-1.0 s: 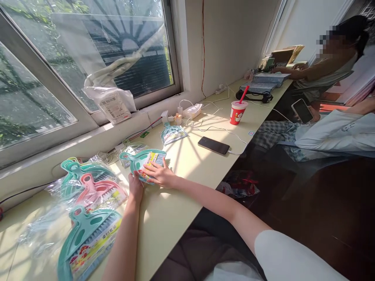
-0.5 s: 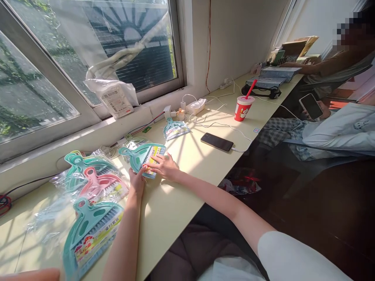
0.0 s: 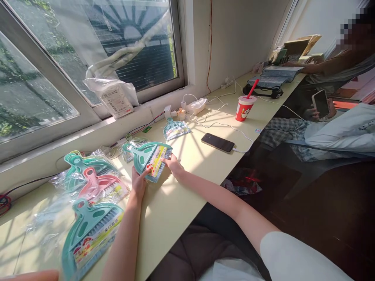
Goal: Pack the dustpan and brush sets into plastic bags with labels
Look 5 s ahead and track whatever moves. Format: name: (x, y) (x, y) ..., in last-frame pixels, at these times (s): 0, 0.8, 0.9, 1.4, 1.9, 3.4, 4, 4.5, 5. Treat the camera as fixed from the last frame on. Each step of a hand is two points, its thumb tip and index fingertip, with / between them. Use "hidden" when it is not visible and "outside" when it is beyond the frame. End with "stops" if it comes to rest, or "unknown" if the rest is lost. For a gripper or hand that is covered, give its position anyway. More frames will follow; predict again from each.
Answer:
teal dustpan and brush set with yellow label: (150, 158) (155, 159) (155, 159) (156, 157) (165, 151) (171, 146) (170, 155) (164, 159) (159, 155)
clear plastic bag: (50, 216) (50, 216) (49, 217) (74, 188) (116, 166) (140, 164) (134, 170) (130, 159) (132, 161)
left hand: (150, 168)/(140, 159) (129, 166)/(119, 160) (116, 168)/(107, 166) (107, 181)/(109, 166) (134, 167)/(129, 161) (157, 160)/(157, 158) (149, 166)/(148, 166) (140, 163)/(145, 161) (136, 157)/(143, 151)
right hand: (159, 157)/(161, 152) (162, 160)/(163, 157) (162, 161)/(163, 157) (163, 160)/(164, 157) (171, 154)/(172, 152) (176, 149)/(177, 145) (176, 154)/(176, 151) (172, 157)/(171, 152) (167, 156)/(168, 152)

